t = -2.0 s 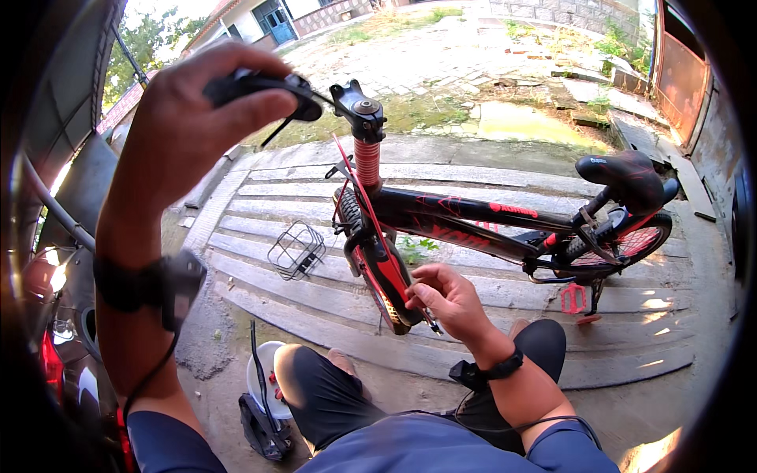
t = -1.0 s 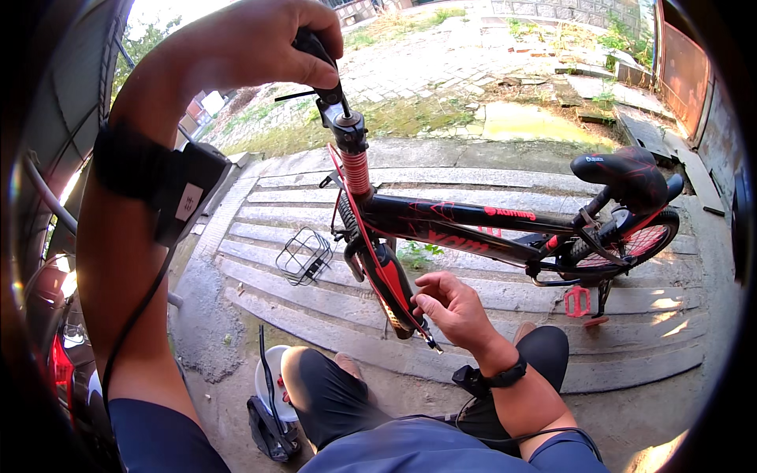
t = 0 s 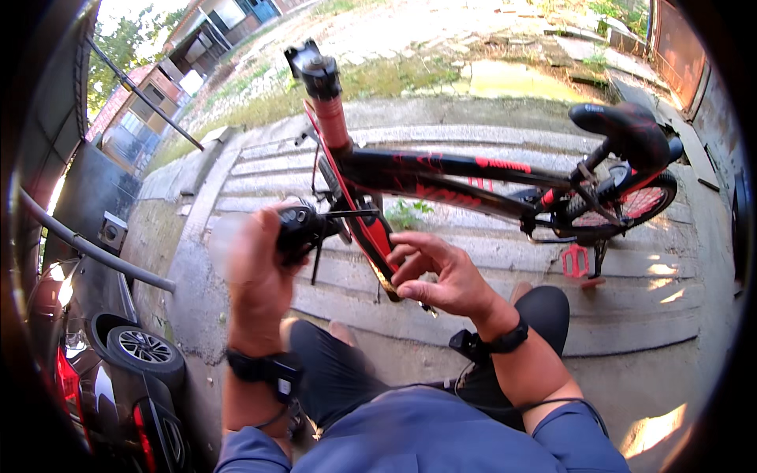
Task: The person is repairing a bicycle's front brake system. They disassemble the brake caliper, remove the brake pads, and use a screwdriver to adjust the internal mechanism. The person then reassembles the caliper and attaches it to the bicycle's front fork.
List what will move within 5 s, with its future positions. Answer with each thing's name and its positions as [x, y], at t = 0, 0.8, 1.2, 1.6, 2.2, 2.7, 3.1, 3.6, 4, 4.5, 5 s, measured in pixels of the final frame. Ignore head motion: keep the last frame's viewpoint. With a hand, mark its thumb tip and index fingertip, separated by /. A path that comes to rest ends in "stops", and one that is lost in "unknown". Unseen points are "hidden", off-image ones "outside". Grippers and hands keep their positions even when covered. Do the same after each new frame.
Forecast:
black folding hex key set: [300, 229] [383, 281] [392, 289] [409, 302] [412, 312] [399, 283] [399, 282] [394, 297] [389, 293] [380, 287] [250, 12]
left hand: [259, 207]/[291, 205] [350, 279]/[400, 266] [357, 292]/[399, 280] [378, 303]/[412, 291] [376, 302]/[400, 287] [361, 283]/[392, 267] [373, 293]/[397, 272] [374, 304]/[392, 279] [379, 302]/[388, 277] [389, 298]/[377, 265] [241, 34]/outside
right hand: [399, 292]/[394, 236] [385, 322]/[393, 221] [405, 303]/[399, 241] [440, 238]/[418, 264] [445, 254]/[432, 287] [392, 302]/[384, 264] [393, 306]/[390, 258] [410, 268]/[396, 269] [392, 296]/[379, 264] [401, 300]/[385, 249] [396, 286]/[394, 235]

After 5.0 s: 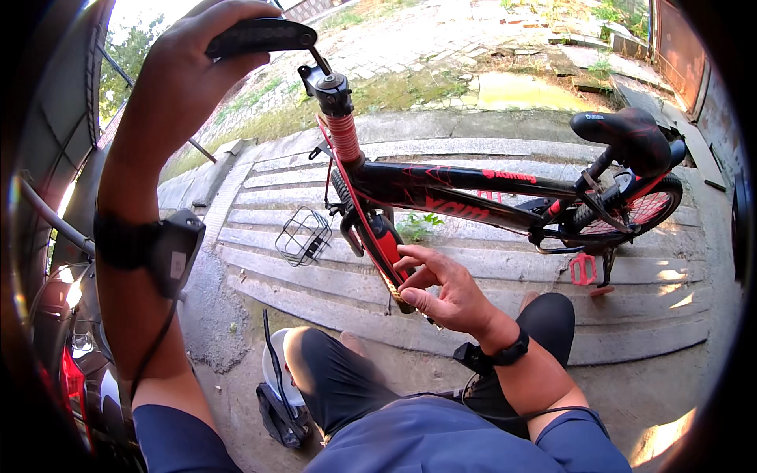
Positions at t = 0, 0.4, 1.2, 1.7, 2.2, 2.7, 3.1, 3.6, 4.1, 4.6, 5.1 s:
black folding hex key set: [263, 37] [278, 40] [272, 32] [275, 38] [278, 42] [288, 35] [290, 52] [292, 63] [294, 60] [300, 59] [302, 59]
black and red bicycle: [455, 201] [455, 201] [455, 201] [455, 201] [455, 201] [463, 198] [468, 198] [476, 200] [476, 201] [464, 201] [454, 201]
left hand: [255, 58]/[270, 15] [271, 55]/[292, 17] [267, 50]/[287, 17] [265, 56]/[288, 19] [288, 66]/[296, 30] [307, 48]/[303, 26] [308, 61]/[301, 40] [314, 64]/[300, 47] [308, 70]/[298, 45] [325, 70]/[318, 37] [323, 69]/[308, 38]
right hand: [404, 297]/[401, 248] [408, 294]/[405, 249] [410, 295]/[407, 249] [410, 290]/[409, 242] [313, 126]/[350, 60] [305, 108]/[315, 84] [307, 109]/[316, 87] [309, 112]/[317, 89] [307, 116]/[314, 91] [304, 107]/[324, 84] [303, 104]/[320, 83]

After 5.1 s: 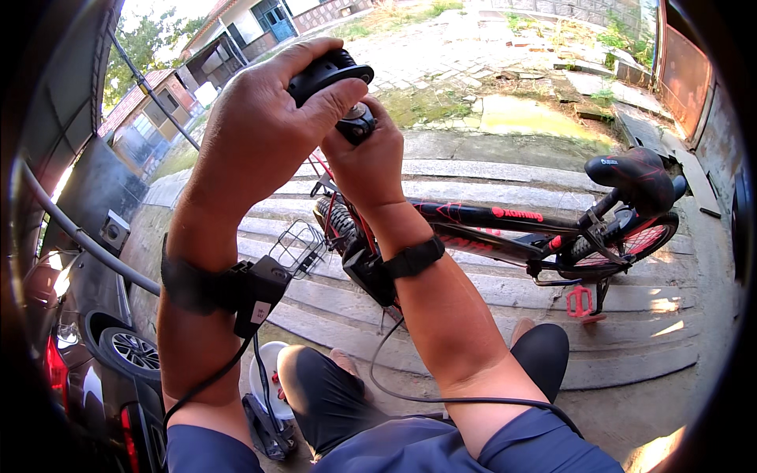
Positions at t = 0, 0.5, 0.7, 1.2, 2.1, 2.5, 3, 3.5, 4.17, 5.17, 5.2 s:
black folding hex key set: [329, 76] [341, 76] [350, 76] [320, 89] [342, 86] [374, 68] [355, 113] [383, 106] hidden [409, 74] [411, 75]
left hand: [353, 90]/[336, 52] [362, 86]/[328, 52] [369, 87]/[326, 55] [335, 133]/[340, 53] [363, 80]/[384, 66] [398, 68]/[389, 44] [325, 159]/[403, 77] [348, 145]/[399, 66] [428, 106]/[375, 55] [403, 107]/[396, 56] [402, 107]/[394, 56]
right hand: [321, 122]/[340, 100] [321, 121]/[339, 103] [319, 118]/[339, 101] [323, 125]/[340, 101] [327, 129]/[344, 104] [322, 122]/[341, 91] [321, 125]/[330, 113] [320, 135]/[333, 107] [329, 125]/[339, 110] [333, 125]/[345, 114] [333, 125]/[345, 114]

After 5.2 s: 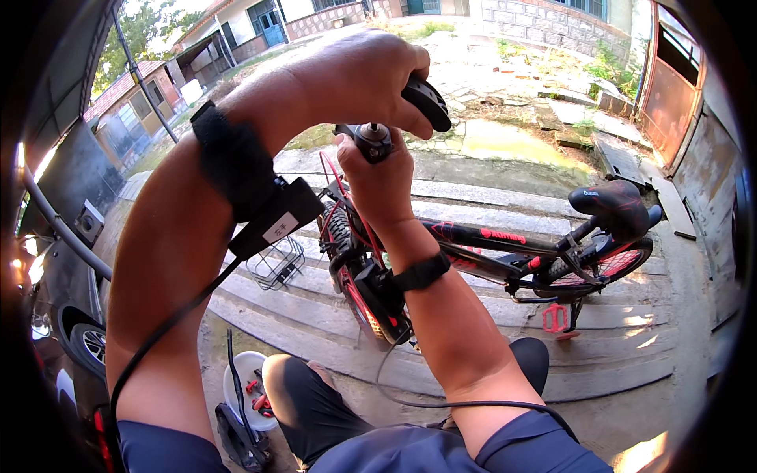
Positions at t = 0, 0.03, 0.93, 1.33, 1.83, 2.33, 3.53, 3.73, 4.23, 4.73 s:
black folding hex key set: [423, 102] [425, 102] [487, 37] [354, 50] [317, 136] [329, 120] [291, 177] [287, 249] [308, 309] [296, 327]
black and red bicycle: [461, 251] [462, 251] [452, 253] [461, 254] [468, 253] [470, 254] [478, 251] [425, 251] [395, 252] [395, 252]
left hand: [415, 132]/[411, 82] [414, 132]/[410, 82] [486, 67]/[464, 28] [384, 77]/[357, 40] [346, 158]/[333, 133] [357, 141]/[347, 120] [294, 206]/[309, 160] [249, 251]/[306, 221] [275, 301]/[333, 292] [267, 316]/[321, 315]
right hand: [341, 141]/[353, 131] [341, 140]/[352, 131] [337, 144]/[353, 116] [343, 144]/[359, 112] [343, 143]/[360, 111] [339, 144]/[360, 111] [347, 145]/[365, 111] [357, 150]/[380, 112] [333, 323]/[326, 301] [308, 342]/[296, 326]

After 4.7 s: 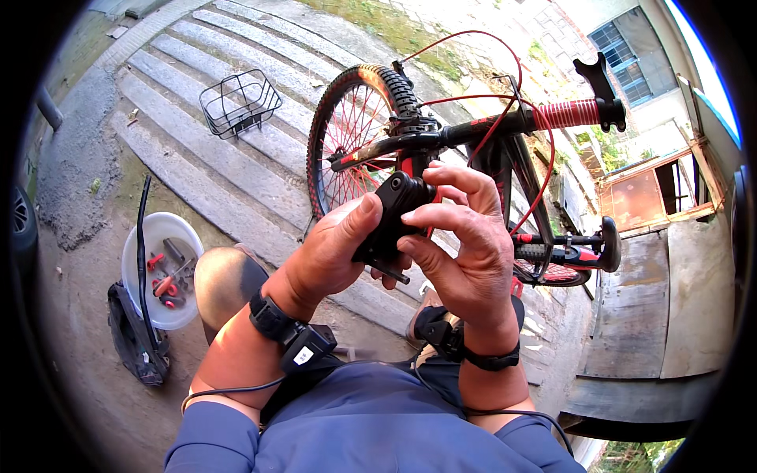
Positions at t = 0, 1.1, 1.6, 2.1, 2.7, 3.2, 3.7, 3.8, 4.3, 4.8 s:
black folding hex key set: [393, 218] [377, 199] [376, 197] [373, 195] [367, 198] [369, 198] [368, 195] [369, 195] [377, 202] [382, 203]
left hand: [366, 185]/[420, 209] [351, 170]/[389, 192] [347, 169]/[390, 187] [342, 170]/[391, 185] [334, 178]/[382, 193] [350, 191]/[375, 191] [338, 176]/[381, 201] [340, 176]/[382, 201] [359, 189]/[386, 204] [362, 183]/[396, 200]
right hand: [399, 245]/[409, 217] [394, 267]/[396, 253] [394, 264]/[397, 251] [392, 257]/[403, 248] [395, 236]/[403, 249] [407, 233]/[409, 245] [406, 234]/[413, 226] [406, 234]/[413, 226] [407, 233]/[416, 252] [410, 240]/[396, 246]

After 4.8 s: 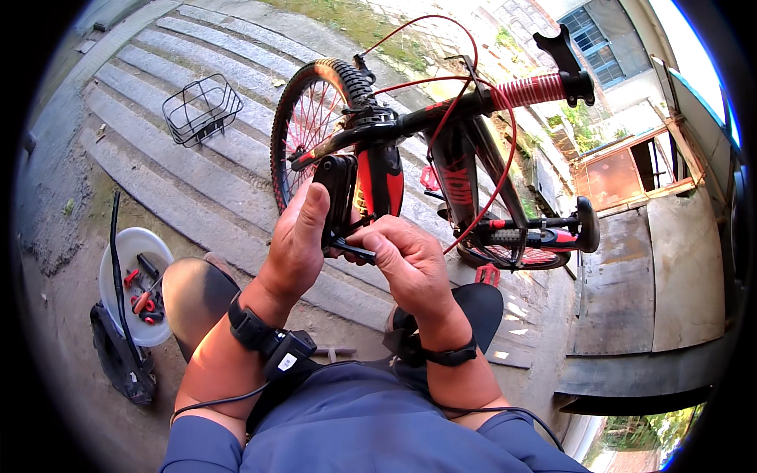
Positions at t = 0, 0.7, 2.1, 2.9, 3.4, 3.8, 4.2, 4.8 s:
black folding hex key set: [336, 199] [332, 195] [358, 216] [351, 210] [356, 212] [353, 210] [341, 203] [375, 235]
left hand: [311, 180]/[351, 195] [293, 168]/[352, 175] [338, 199]/[381, 204] [323, 185]/[372, 209] [324, 190]/[375, 196] [323, 182]/[373, 191] [313, 186]/[361, 211] [359, 214]/[394, 224]
right hand: [367, 236]/[355, 243] [361, 264]/[364, 216] [382, 233]/[383, 214] [369, 279]/[383, 248] [361, 279]/[381, 249] [353, 280]/[375, 263] [360, 269]/[378, 268] [386, 238]/[401, 205]

